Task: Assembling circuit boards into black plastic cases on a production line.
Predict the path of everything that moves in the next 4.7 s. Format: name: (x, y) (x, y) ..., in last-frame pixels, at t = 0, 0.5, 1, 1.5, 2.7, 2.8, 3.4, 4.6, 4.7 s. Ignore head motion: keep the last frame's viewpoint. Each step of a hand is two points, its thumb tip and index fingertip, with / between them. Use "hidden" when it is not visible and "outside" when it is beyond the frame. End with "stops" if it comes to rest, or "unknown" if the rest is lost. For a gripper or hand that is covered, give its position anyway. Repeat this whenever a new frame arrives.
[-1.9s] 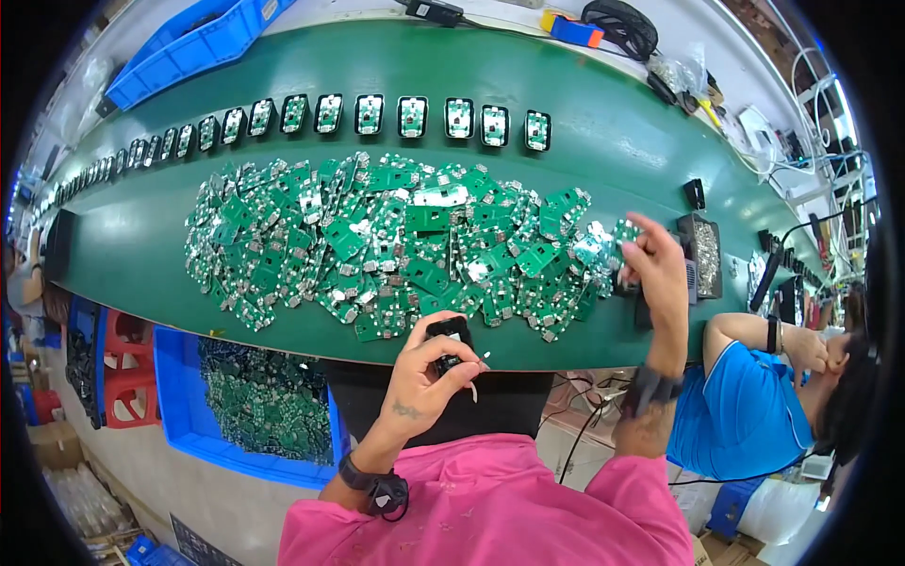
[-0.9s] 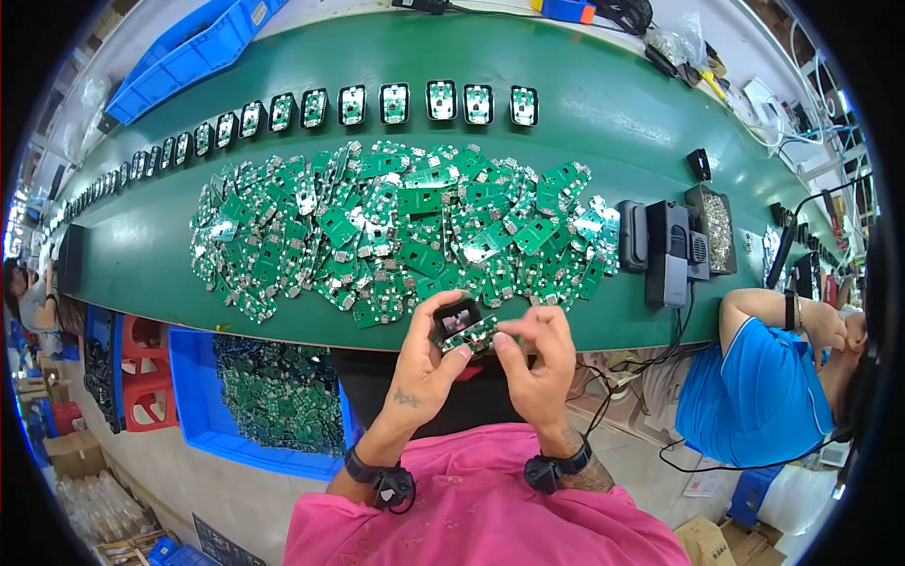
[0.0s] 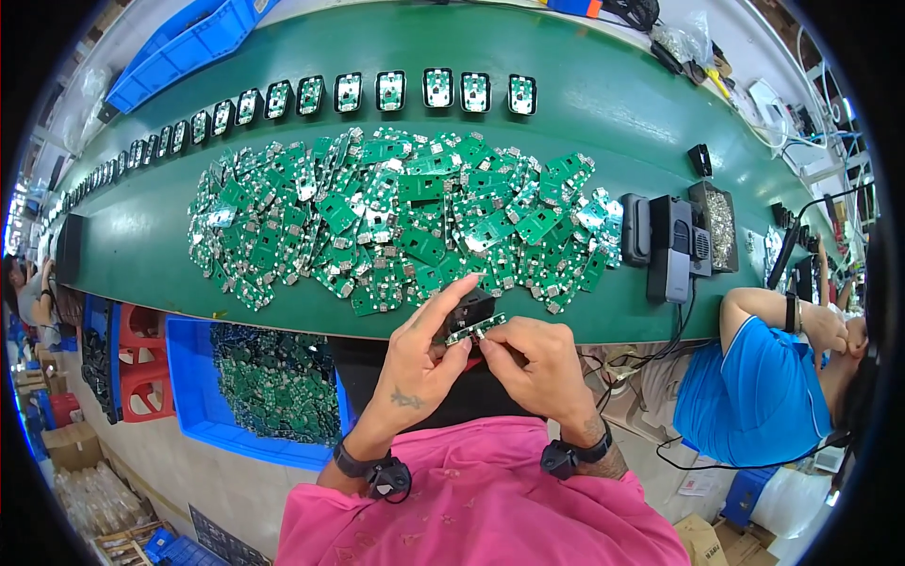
black plastic case: (470, 311) (470, 305) (454, 319) (478, 321) (446, 318) (453, 318) (456, 332) (459, 304) (463, 310)
green circuit board: (475, 330) (476, 324) (466, 325) (491, 325) (453, 319) (460, 319) (456, 332) hidden hidden
left hand: (467, 345)/(465, 281) (462, 343)/(487, 284) (464, 346)/(453, 287) (476, 353)/(476, 293) (440, 333)/(440, 288) (437, 333)/(436, 287) (434, 339)/(441, 285) (444, 326)/(444, 300) (451, 336)/(447, 309)
right hand: (489, 342)/(491, 339) (487, 341)/(490, 342) (485, 326)/(489, 321) (509, 317)/(511, 326) (474, 321)/(492, 345) (471, 322)/(488, 345) (462, 332)/(473, 344) (458, 323)/(456, 279) (458, 331)/(461, 290)

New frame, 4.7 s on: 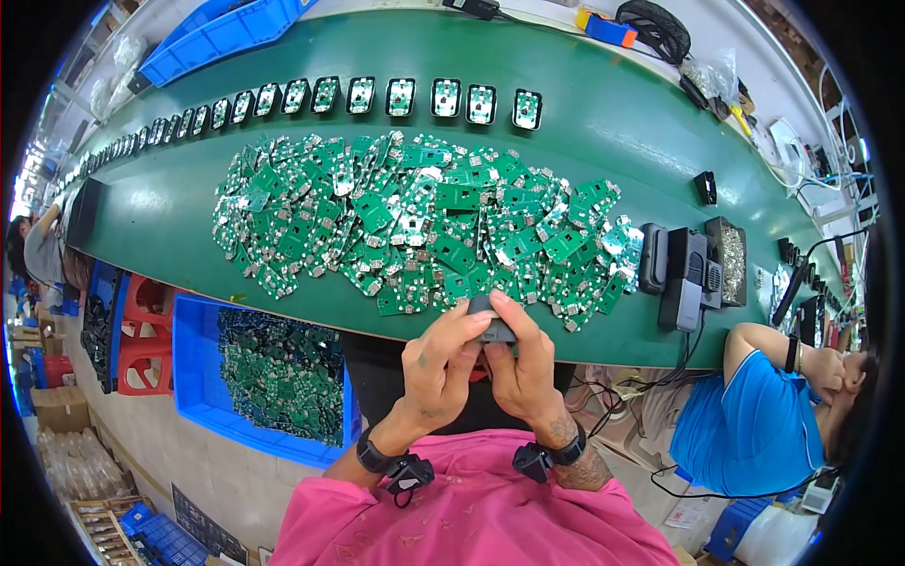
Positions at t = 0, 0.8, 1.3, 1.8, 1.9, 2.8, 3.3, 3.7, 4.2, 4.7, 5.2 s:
black plastic case: (489, 318) (470, 315) (476, 349) (459, 349) (473, 347) (482, 294) (552, 108) stops
green circuit board: hidden (463, 316) (460, 334) (456, 353) (473, 349) (481, 301) (551, 108) stops
black plastic case: (706, 187) (706, 187) (706, 187) (706, 187) (706, 187) (706, 187) (706, 187) (706, 187) (672, 157) (492, 331) (486, 322)
left hand: (477, 342)/(478, 315) (450, 287)/(470, 271) (439, 294)/(510, 306) (511, 374)/(473, 302) (508, 375)/(484, 303) (465, 303)/(463, 262) (402, 303)/(404, 291) (380, 314)/(383, 308) (458, 325)/(456, 297) (492, 363)/(497, 316) (486, 348)/(489, 341)
right hand: (483, 339)/(494, 298) (476, 355)/(503, 266) (477, 383)/(485, 312) (485, 379)/(484, 319) (491, 377)/(498, 308) (483, 336)/(487, 260) (546, 142)/(560, 108) (602, 133)/(623, 96) (662, 177)/(674, 165) (488, 371)/(512, 355) (576, 308)/(597, 301)

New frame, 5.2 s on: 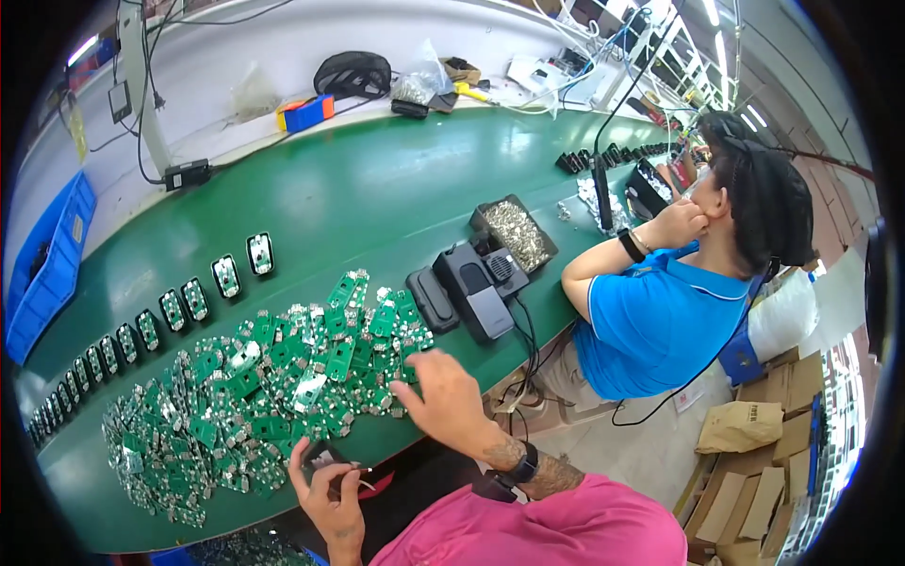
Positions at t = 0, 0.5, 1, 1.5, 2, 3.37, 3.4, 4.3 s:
black plastic case: (325, 461) (328, 458) (329, 451) (320, 431) (323, 467) (332, 467) (338, 463) (353, 472)
green circuit board: hidden hidden hidden hidden (336, 466) (350, 477) (356, 473) (363, 460)
left hand: (352, 472)/(349, 466) (349, 463)/(352, 464) (350, 456)/(352, 455) (335, 432)/(328, 428) (327, 460)/(323, 446) (327, 466)/(319, 445) (334, 463)/(326, 441) (366, 475)/(338, 440)
right hand: (393, 394)/(406, 374) (421, 360)/(434, 346) (430, 337)/(435, 335) (386, 417)/(386, 405) (361, 486)/(354, 471) (359, 488)/(344, 475) (366, 484)/(352, 470) (378, 454)/(367, 435)

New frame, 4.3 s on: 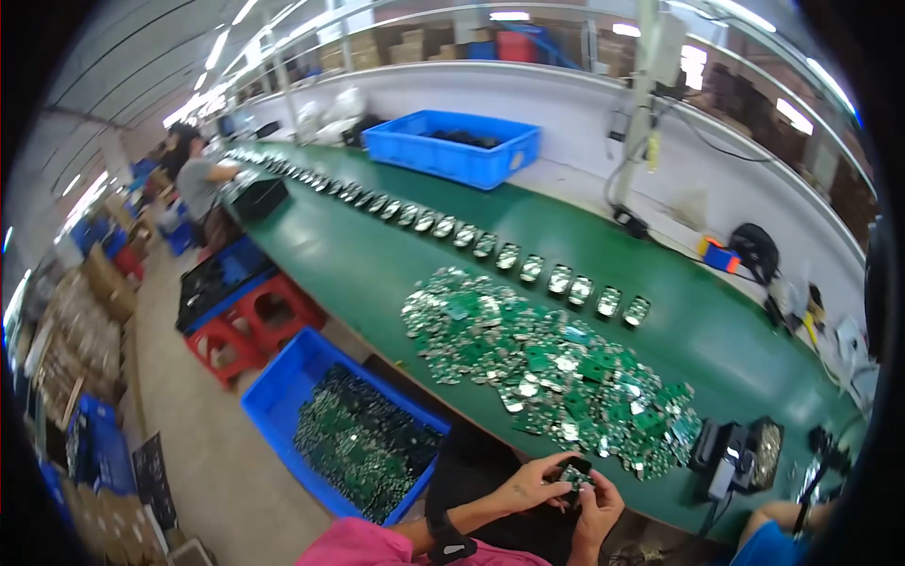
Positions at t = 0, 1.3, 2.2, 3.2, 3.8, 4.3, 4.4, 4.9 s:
black plastic case: (573, 474) (589, 446) (588, 443) (577, 450) (594, 456) (590, 448) stops
green circuit board: (574, 478) (590, 454) (586, 453) (590, 459) (592, 458) (589, 449) (590, 448) (628, 376)
left hand: (570, 485)/(580, 454) (568, 471)/(577, 429) (565, 472)/(583, 439) (560, 477)/(563, 434) (560, 465)/(583, 435) (570, 459)/(581, 436) (572, 454)/(580, 438) (573, 449)/(580, 432)
right hand: (583, 486)/(592, 471) (589, 475)/(591, 473) (581, 477)/(584, 480) (572, 472)/(574, 473) (582, 475)/(582, 488) (579, 465)/(582, 483) (581, 464)/(584, 474) (581, 456)/(592, 428)

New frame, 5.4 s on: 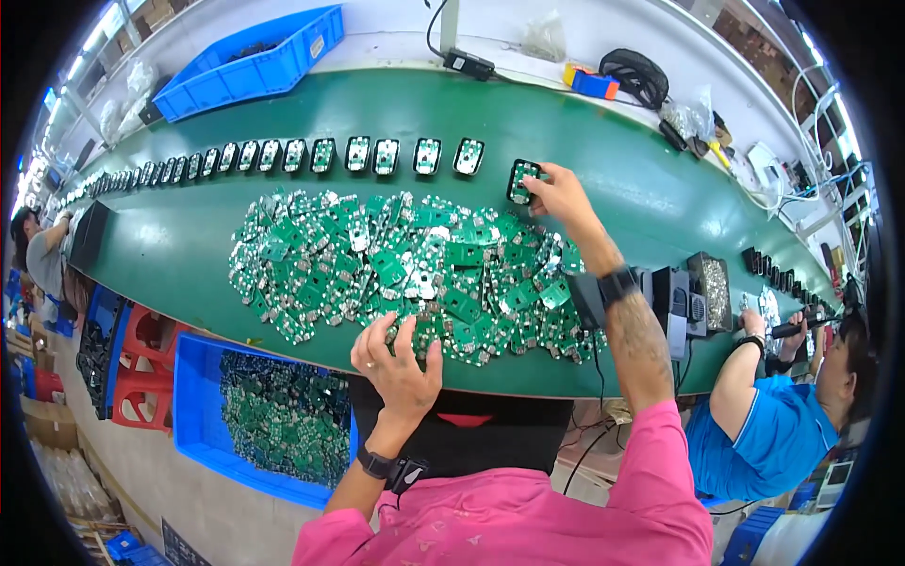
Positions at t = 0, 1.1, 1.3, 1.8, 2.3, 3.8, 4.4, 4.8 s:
black plastic case: (468, 157) (456, 156) (439, 160) stops
green circuit board: (468, 156) (456, 155) (439, 159) stops
black plastic case: (525, 183) hidden hidden (489, 169) (471, 169) stops
green circuit board: (525, 181) hidden hidden (489, 168) (471, 167) stops
left hand: (432, 346)/(409, 321) (437, 355)/(417, 333) (436, 355)/(416, 334) (435, 351)/(414, 332) (421, 355)/(401, 335) (405, 372)/(404, 381) (495, 424)/(470, 430) (512, 433)/(474, 442)
right hand: (526, 181)/(527, 172) (461, 187)/(466, 144) (468, 188)/(475, 131) (487, 191)/(488, 147) (443, 330)/(416, 296) (590, 363)/(594, 364) (612, 356)/(613, 357) (612, 355)/(614, 357)

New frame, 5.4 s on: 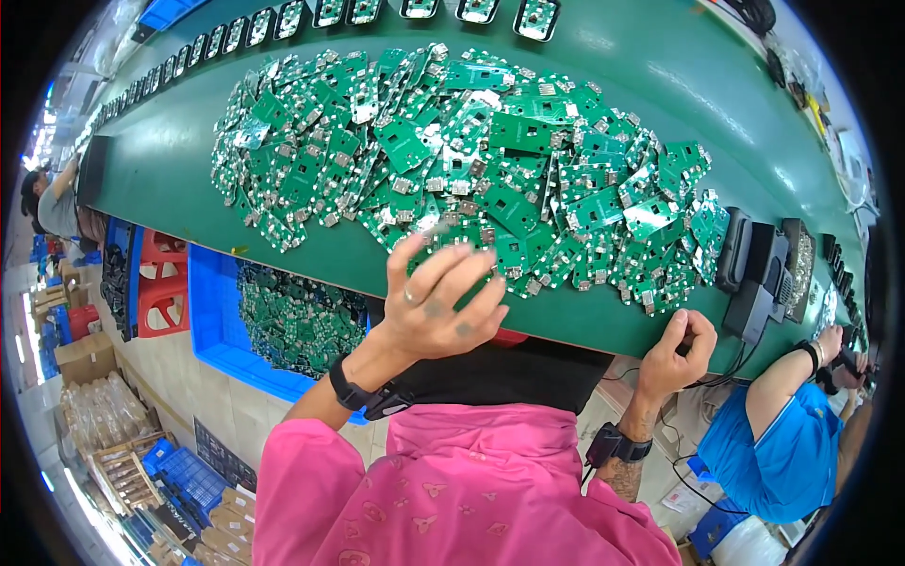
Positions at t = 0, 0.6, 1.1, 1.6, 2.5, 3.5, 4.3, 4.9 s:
left hand: (497, 308)/(498, 292) (526, 295)/(524, 211) (527, 295)/(519, 209) (508, 284)/(468, 194) (465, 259)/(429, 230) (467, 264)/(451, 263) stops
right hand: (681, 315)/(683, 317) (683, 310)/(685, 310) (684, 315)/(685, 318) (671, 310)/(674, 316) (661, 309)/(666, 316) (660, 306)/(665, 313) (661, 307)/(664, 313) (687, 304)/(694, 308)

